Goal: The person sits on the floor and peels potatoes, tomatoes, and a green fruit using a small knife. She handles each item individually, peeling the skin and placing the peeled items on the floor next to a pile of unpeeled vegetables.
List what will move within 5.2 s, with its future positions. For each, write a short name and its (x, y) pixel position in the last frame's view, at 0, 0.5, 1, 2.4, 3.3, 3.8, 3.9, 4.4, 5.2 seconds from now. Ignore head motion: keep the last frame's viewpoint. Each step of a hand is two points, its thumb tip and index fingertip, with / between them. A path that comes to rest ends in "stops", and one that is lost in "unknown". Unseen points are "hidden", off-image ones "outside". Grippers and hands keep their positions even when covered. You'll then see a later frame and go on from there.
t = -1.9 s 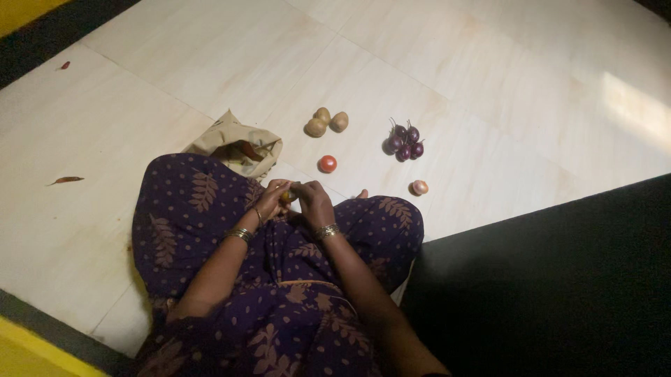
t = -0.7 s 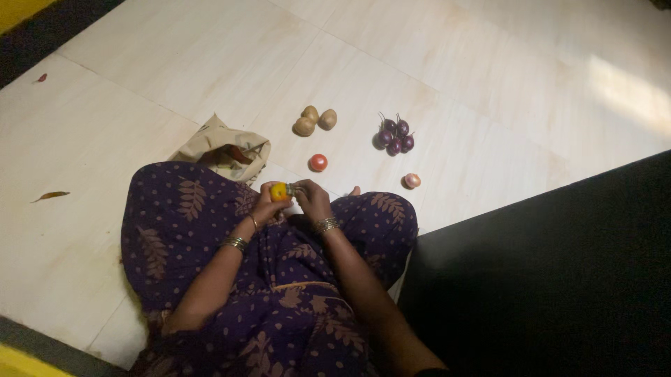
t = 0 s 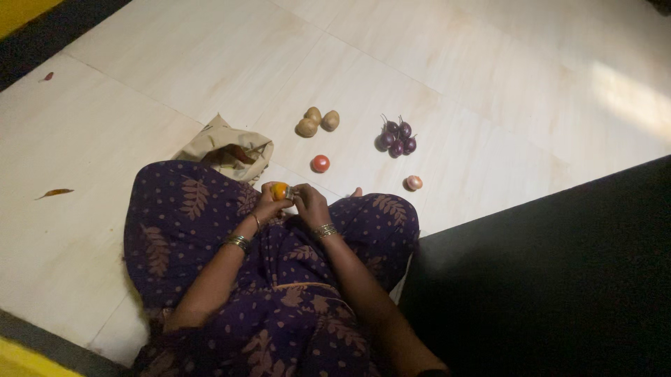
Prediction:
left hand: (291, 202)/(277, 184) (298, 208)/(289, 186) (295, 211)/(293, 190) (295, 203)/(281, 182) (292, 207)/(284, 186) stops

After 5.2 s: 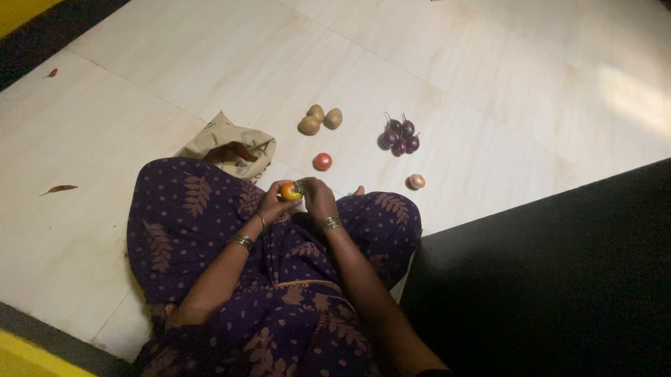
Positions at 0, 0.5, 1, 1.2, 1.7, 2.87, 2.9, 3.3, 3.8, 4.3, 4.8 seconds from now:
yellow-red tomato: (289, 192) (290, 198) (288, 189) (292, 196) (289, 187) (295, 181) (297, 179) (345, 153) (340, 167) stops
small metal peeler: (299, 187) (298, 189) (297, 190) (298, 189) (300, 187) hidden hidden (353, 152) (349, 154) (345, 157) (342, 160)
left hand: (299, 202)/(290, 183) (299, 207)/(296, 185) (296, 200)/(287, 180) (295, 208)/(293, 187) (294, 194)/(287, 180) (289, 186)/(289, 173) (290, 186)/(289, 173) (251, 151)/(246, 153) (254, 165)/(247, 157) (263, 163)/(246, 155) (271, 158)/(265, 147)
right hand: (304, 189)/(303, 181) (300, 196)/(296, 188) (303, 193)/(302, 183) (300, 197)/(297, 187) (305, 189)/(304, 180) (300, 176)/(299, 176) (300, 176)/(299, 175) (339, 151)/(352, 149) (341, 164)/(353, 159) (339, 170)/(355, 162) (332, 160)/(339, 157)

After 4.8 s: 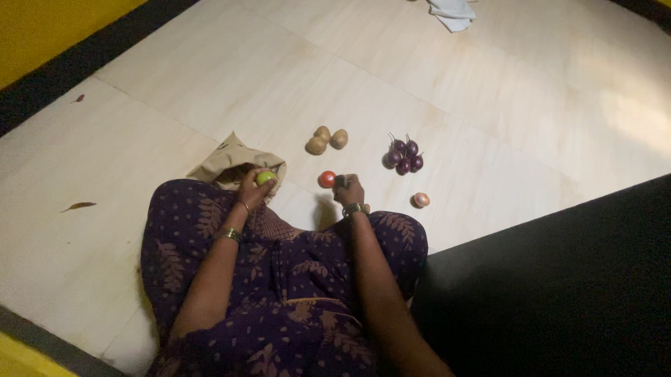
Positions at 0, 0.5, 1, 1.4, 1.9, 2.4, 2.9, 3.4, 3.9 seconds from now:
green tomato: (265, 178) (287, 206) (283, 201) (287, 202) (291, 205) (290, 210) (290, 211) (295, 210) (286, 209)
small metal peeler: (345, 181) (296, 212) (291, 203) (297, 204) (301, 203) (296, 209) (298, 207) (303, 205) (290, 209)
left hand: (276, 180)/(270, 170) (295, 214)/(293, 194) (294, 206)/(287, 192) (296, 209)/(288, 193) (296, 215)/(291, 198) (297, 219)/(292, 200) (296, 219)/(294, 201) (298, 219)/(295, 199) (295, 216)/(290, 192)
right hand: (336, 182)/(343, 178) (300, 213)/(300, 207) (292, 215)/(291, 200) (302, 206)/(298, 196) (304, 205)/(301, 196) (301, 210)/(297, 200) (304, 208)/(299, 200) (305, 206)/(302, 200) (301, 210)/(292, 202)

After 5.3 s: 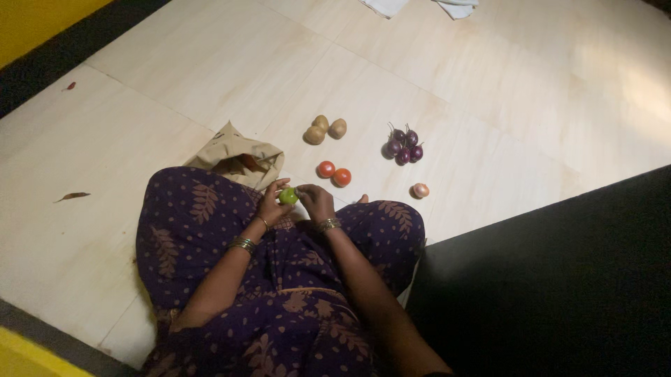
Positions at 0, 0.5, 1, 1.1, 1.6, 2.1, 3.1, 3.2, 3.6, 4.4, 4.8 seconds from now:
left hand: (294, 206)/(288, 179) (296, 206)/(295, 183) (298, 209)/(293, 181) (299, 211)/(294, 185) (297, 204)/(292, 185) (299, 207)/(290, 185) (297, 201)/(291, 179) (297, 201)/(292, 178) (300, 208)/(296, 185) (300, 211)/(299, 192) (297, 196)/(295, 180)
right hand: (302, 194)/(301, 190) (304, 197)/(296, 188) (294, 210)/(289, 194) (295, 200)/(292, 191) (300, 199)/(295, 188) (303, 191)/(300, 186) (304, 193)/(301, 184) (302, 197)/(297, 187) (304, 194)/(298, 186) (304, 197)/(296, 191) (305, 190)/(303, 183)

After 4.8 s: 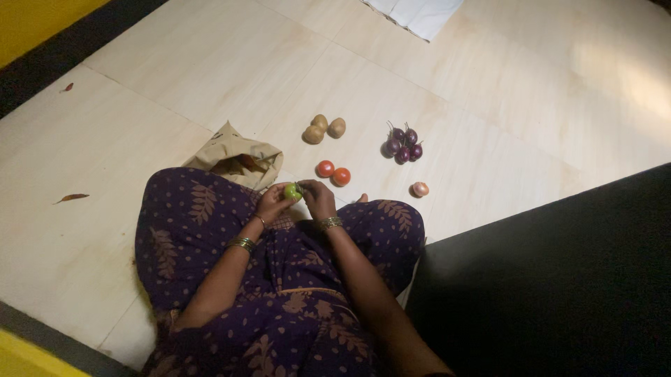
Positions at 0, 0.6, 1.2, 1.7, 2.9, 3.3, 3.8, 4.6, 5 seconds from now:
right hand: (305, 192)/(302, 184) (306, 198)/(298, 189) (303, 200)/(293, 189) (310, 191)/(305, 182) (305, 192)/(301, 180) (303, 199)/(294, 195) (306, 196)/(299, 189) stops

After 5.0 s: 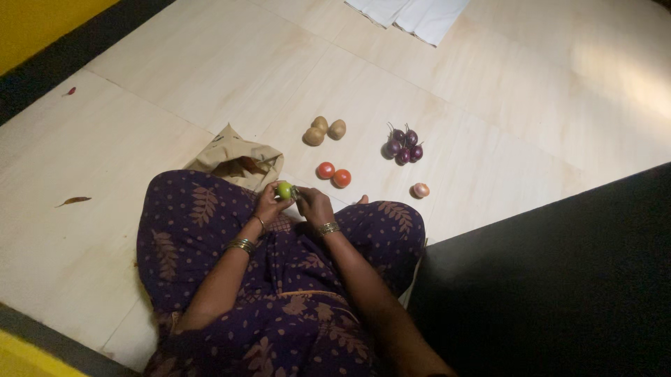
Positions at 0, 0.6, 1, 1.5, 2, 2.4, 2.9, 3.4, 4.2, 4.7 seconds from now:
green tomato: (285, 191) (291, 200) (284, 193) (293, 203) (286, 188) (290, 187) (302, 194) (317, 188) stops
left hand: (294, 199)/(286, 181) (297, 210)/(294, 188) (292, 204)/(288, 181) (296, 213)/(297, 187) (291, 194)/(282, 176) (295, 188)/(290, 182) (301, 191)/(302, 187) (252, 174)/(244, 175) (249, 184)/(242, 173) (246, 179)/(245, 178)
right hand: (299, 198)/(298, 188) (304, 195)/(296, 187) (298, 196)/(299, 189) (303, 198)/(294, 192) (304, 191)/(302, 184) (302, 195)/(300, 180) (299, 203)/(303, 181) (311, 192)/(320, 177) (316, 186)/(327, 175) (312, 188)/(327, 173)

